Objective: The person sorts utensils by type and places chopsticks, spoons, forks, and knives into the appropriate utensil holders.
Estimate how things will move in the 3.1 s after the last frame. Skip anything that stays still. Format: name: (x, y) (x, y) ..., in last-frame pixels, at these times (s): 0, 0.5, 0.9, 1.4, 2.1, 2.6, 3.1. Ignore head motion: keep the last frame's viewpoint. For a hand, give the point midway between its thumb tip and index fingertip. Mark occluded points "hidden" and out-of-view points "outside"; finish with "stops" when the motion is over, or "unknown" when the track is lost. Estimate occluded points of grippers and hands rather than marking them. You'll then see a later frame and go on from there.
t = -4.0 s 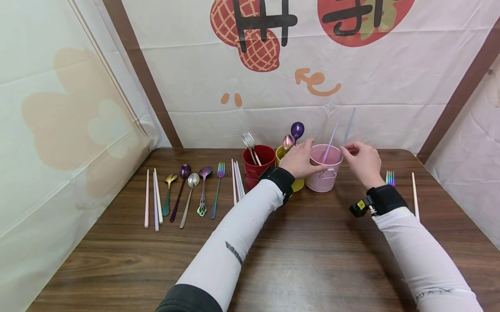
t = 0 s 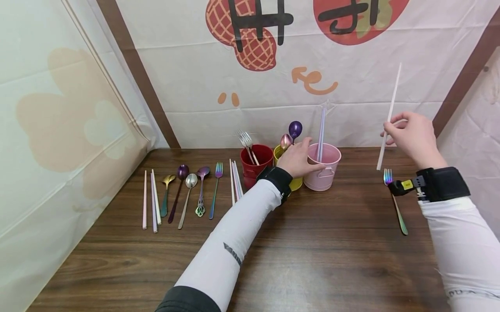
white chopstick: (389, 117) (374, 102) (358, 111) (339, 136) hidden hidden hidden
left hand: (308, 154) (308, 153) (308, 153) (308, 153) (308, 152) (306, 151) (265, 132)
right hand: (376, 123) (356, 115) (340, 125) (325, 144) (329, 148) (342, 147) (377, 173)

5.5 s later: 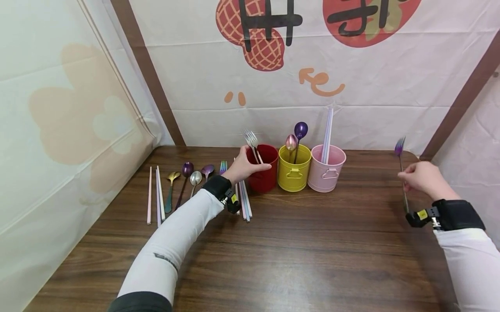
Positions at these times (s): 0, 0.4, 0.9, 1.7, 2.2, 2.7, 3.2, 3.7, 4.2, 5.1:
iridescent rainbow fork: (403, 178) (385, 127) (363, 98) (299, 118) (280, 140) (263, 150) stops
left hand: (249, 155) (249, 155) (249, 155) (249, 154) (249, 155) (249, 155) (249, 155) (249, 156) (237, 151) (224, 187)
right hand: (389, 174) (371, 136) (343, 110) (285, 125) (270, 147) (267, 148) (273, 147) (316, 137) (332, 145) (324, 155)

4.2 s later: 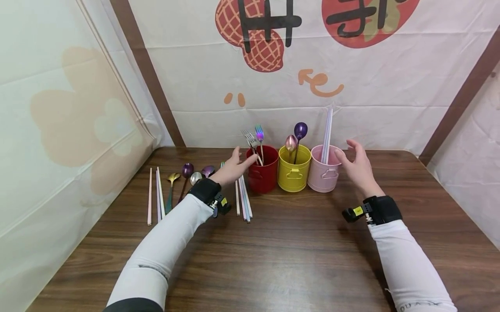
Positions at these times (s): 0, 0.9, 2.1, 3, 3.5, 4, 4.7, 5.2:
white chopstick: (237, 188) (237, 186) (220, 150) (266, 97) (303, 123) (312, 144) (317, 142) (317, 142)
left hand: (237, 151) (225, 188) (212, 154) (266, 109) (297, 131) (303, 146) (273, 151) (229, 160)
right hand: (332, 145) (323, 155) stops

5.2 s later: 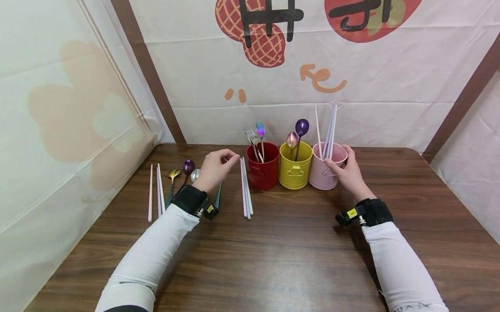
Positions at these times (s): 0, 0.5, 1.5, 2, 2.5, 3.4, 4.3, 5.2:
pink chopstick: (243, 187) (243, 187) (239, 187) (235, 187) (223, 150) (262, 88) (317, 135) (323, 138)
left hand: (229, 158) (228, 177) (229, 185) (227, 184) (213, 150) (260, 97) (305, 139) (263, 141)

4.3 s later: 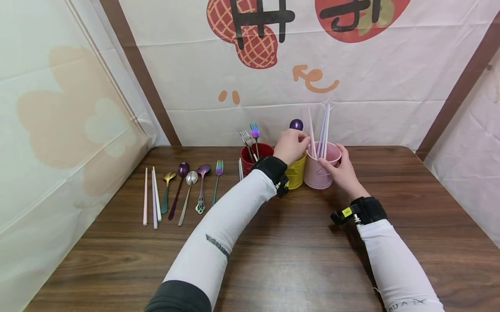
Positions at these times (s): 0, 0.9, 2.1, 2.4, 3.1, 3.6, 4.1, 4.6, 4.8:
light blue chopstick: (240, 171) (240, 171) (240, 171) (238, 190) (232, 191) (227, 186) (195, 121) (222, 93) (242, 86)
left hand: (299, 139) (257, 142) (230, 185) (230, 184) (225, 186) (219, 176) (189, 118) (222, 97) (241, 90)

